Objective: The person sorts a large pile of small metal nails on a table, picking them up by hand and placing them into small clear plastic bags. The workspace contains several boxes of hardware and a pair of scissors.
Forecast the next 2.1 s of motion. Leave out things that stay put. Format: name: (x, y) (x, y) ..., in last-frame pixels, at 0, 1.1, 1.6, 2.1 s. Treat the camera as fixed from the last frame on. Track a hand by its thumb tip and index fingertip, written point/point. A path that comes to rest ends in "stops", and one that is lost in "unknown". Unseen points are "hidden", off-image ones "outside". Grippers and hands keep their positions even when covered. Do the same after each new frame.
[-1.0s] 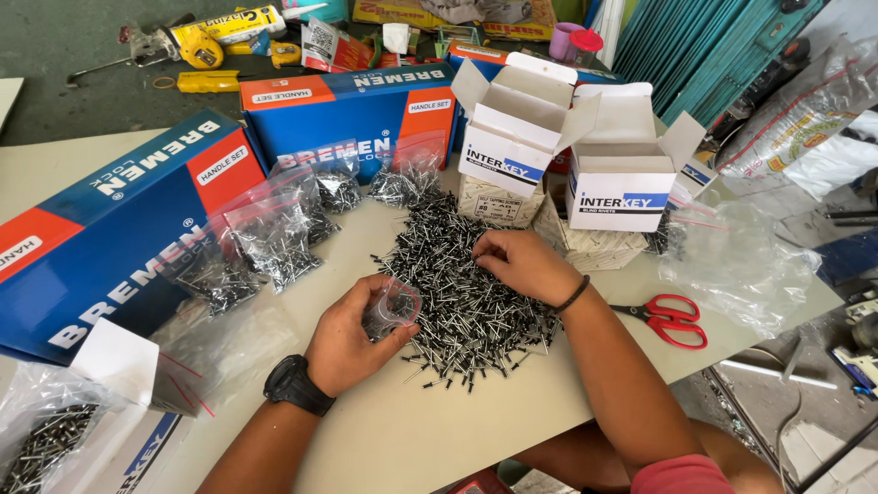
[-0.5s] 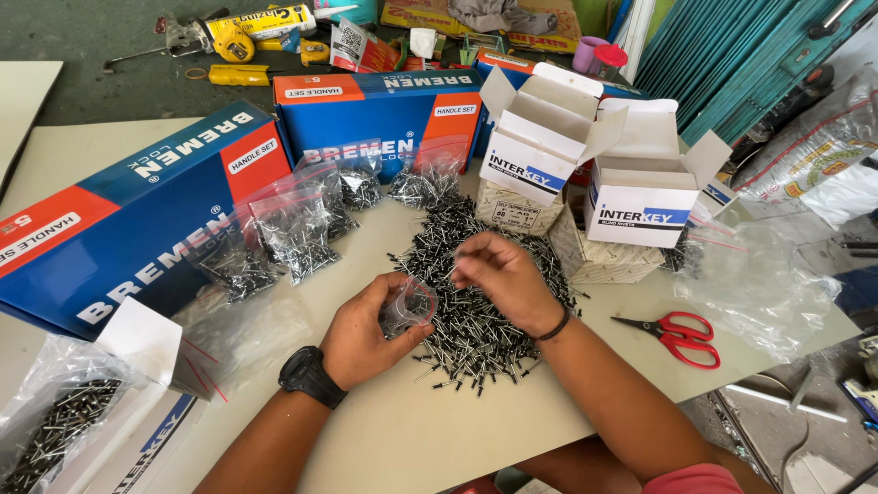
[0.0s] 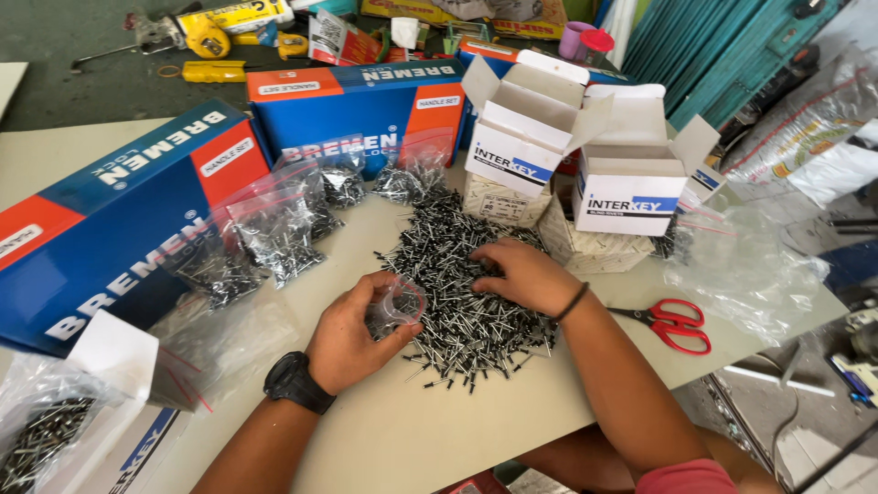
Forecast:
right hand: (473, 287)/(474, 258) (426, 293)/(413, 273) (454, 285)/(447, 274) (468, 261)/(462, 259)

